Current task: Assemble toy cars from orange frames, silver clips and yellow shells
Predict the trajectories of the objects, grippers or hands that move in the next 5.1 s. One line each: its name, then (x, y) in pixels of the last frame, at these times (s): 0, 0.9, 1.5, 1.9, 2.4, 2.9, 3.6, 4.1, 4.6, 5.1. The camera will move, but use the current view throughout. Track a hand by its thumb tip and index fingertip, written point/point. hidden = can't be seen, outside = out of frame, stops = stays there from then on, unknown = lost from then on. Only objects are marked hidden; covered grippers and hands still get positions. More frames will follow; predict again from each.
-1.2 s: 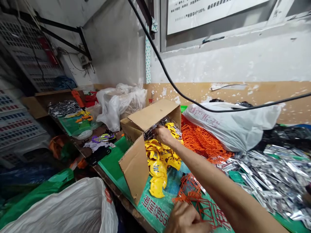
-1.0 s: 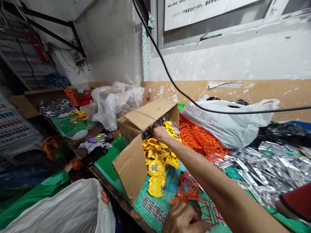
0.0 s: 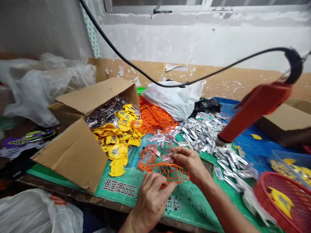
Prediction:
orange toy car frame: (168, 173) (165, 180) (174, 185) (172, 184) (173, 185) (182, 182) (186, 183) (187, 185) (186, 184) (187, 187)
silver clip: (168, 157) (178, 176) (180, 173) (179, 177) (182, 187) (186, 192) (188, 200) (189, 204) (188, 203) (188, 206)
left hand: (168, 186)/(177, 184) (172, 179)/(175, 179) (174, 181)/(177, 176) (173, 183)/(172, 176) (173, 190)/(175, 188) (181, 195)/(189, 184) (179, 196)/(188, 194) (175, 200)/(184, 196) (177, 201)/(186, 197) (180, 203)/(189, 198)
right hand: (172, 154)/(171, 152) (186, 179)/(185, 179) (188, 178)/(187, 177) (186, 183)/(186, 185) (185, 191)/(186, 186) (193, 194)/(192, 192) (197, 197)/(198, 197) (200, 199)/(199, 202) (197, 201)/(197, 203) (198, 204)/(194, 202)

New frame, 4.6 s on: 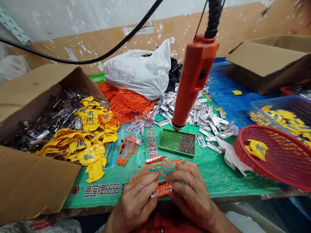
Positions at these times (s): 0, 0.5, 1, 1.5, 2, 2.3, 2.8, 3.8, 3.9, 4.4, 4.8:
orange toy car frame: (160, 172) (161, 175) (162, 174) (160, 173) (160, 175) (158, 176) (155, 172) (152, 184) (152, 180) (147, 172) (149, 176)
silver clip: (162, 192) (162, 195) (164, 192) (163, 192) (162, 194) (160, 193) (158, 187) (152, 175) (150, 172) (145, 166) (147, 169)
orange-red electric screwdriver: (193, 81) (193, 81) (193, 81) (193, 81) (193, 81) (193, 81) (193, 81) (193, 81) (193, 81) (194, 80) (194, 96)
left hand: (152, 192)/(161, 184) (154, 194)/(163, 186) (152, 193)/(158, 190) (151, 191)/(157, 191) (150, 194)/(156, 191) (152, 192)/(159, 193) (148, 185)/(155, 188) (151, 183)/(158, 181) (151, 181)/(157, 179) (146, 172)/(151, 171) (149, 171)/(153, 167)
right hand: (171, 187)/(170, 190) (172, 189)/(167, 189) (174, 188)/(169, 188) (172, 186)/(167, 187) (171, 188)/(166, 189) (168, 189)/(163, 192) (158, 185)/(166, 188) (171, 161)/(171, 142) (197, 123)/(220, 95) (167, 90)/(177, 80) (172, 106)/(179, 106)

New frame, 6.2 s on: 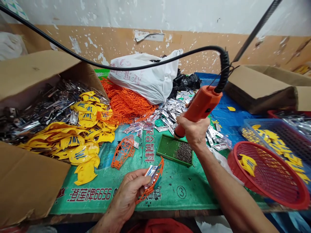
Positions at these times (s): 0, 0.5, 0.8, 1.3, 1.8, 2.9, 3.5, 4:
orange toy car frame: (152, 181) (157, 180) (156, 180) (154, 181) (157, 180) (154, 178) (153, 173) (153, 172)
orange-red electric screwdriver: (198, 110) (224, 126) (214, 142) (208, 141) (208, 143) hidden (191, 113) (191, 113)
left hand: (154, 177)/(157, 177) (156, 178)/(162, 180) (157, 180)/(158, 187) (157, 181)/(153, 190) (158, 181)/(159, 187) (154, 176)/(154, 180) (153, 173)/(152, 176) (152, 171)/(151, 176)
right hand: (178, 116)/(184, 116) (198, 129)/(207, 111) (183, 152)/(189, 123) (174, 154)/(182, 125) (170, 158)/(179, 129) unknown

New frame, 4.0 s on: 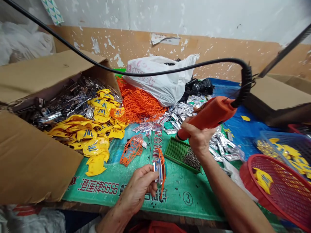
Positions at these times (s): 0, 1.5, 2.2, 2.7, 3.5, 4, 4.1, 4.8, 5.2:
silver clip: (157, 170) (160, 170) (162, 169) (163, 170) stops
orange-red electric screwdriver: (207, 118) (205, 119) (237, 119) (221, 152) (224, 158) stops
left hand: (161, 172)/(159, 176) (162, 173)/(162, 171) (163, 171)/(162, 173) (165, 172)/(166, 173) stops
right hand: (183, 122)/(188, 122) (182, 122)/(190, 117) (207, 123)/(214, 112) (202, 168)/(202, 128) (193, 175)/(196, 132) (194, 171)/(198, 132) (195, 171)/(198, 132) (193, 174)/(196, 133) (193, 173)/(195, 133)

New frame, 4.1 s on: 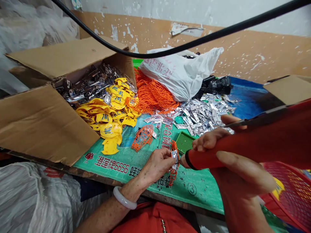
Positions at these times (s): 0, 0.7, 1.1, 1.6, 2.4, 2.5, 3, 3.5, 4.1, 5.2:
orange toy car frame: (174, 163) (175, 163) (175, 163) (175, 164) (176, 164) (176, 163) (176, 162) (175, 162) (177, 162) (174, 157)
orange-red electric screwdriver: (255, 139) (255, 140) (256, 139) (255, 139) (257, 137) (257, 137) (259, 140) (258, 140) (267, 149) (281, 166)
right hand: (220, 151)/(226, 119) (219, 153)/(223, 119) (219, 152)/(222, 119) (220, 151)/(224, 117) (214, 151)/(217, 128) (215, 153)/(218, 132) (215, 156)/(217, 123) (217, 155)/(220, 121) (207, 162)/(216, 127) (203, 159)/(201, 138)

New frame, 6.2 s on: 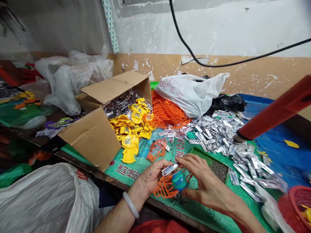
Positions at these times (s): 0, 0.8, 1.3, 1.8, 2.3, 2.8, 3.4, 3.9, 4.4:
orange toy car frame: (171, 182) (160, 177) (160, 174) (165, 169) (172, 175) (177, 181) (180, 180) (181, 175) (171, 170)
silver clip: (170, 170) (151, 181) (152, 178) (162, 173) (165, 170) (168, 180) (174, 185) (174, 175) hidden
yellow car shell: (130, 141) (130, 141) (149, 128) (177, 167) (186, 162) (180, 163) (185, 166) (198, 163) (199, 175)
left hand: (173, 162)/(173, 167) (152, 168)/(152, 166) (153, 165)/(155, 161) (164, 161)/(167, 153) (174, 164)/(174, 164) (176, 165)/(179, 162) (181, 170)/(185, 163) (185, 175)/(189, 163) (187, 183)/(197, 166)
right hand: (184, 190)/(174, 161) (136, 145)/(140, 142) (152, 129)/(151, 131) (180, 162)/(184, 166) (189, 155)/(200, 166) (178, 167)/(177, 163) (186, 171)/(190, 170) (197, 172)/(196, 154) (200, 182)/(195, 162)

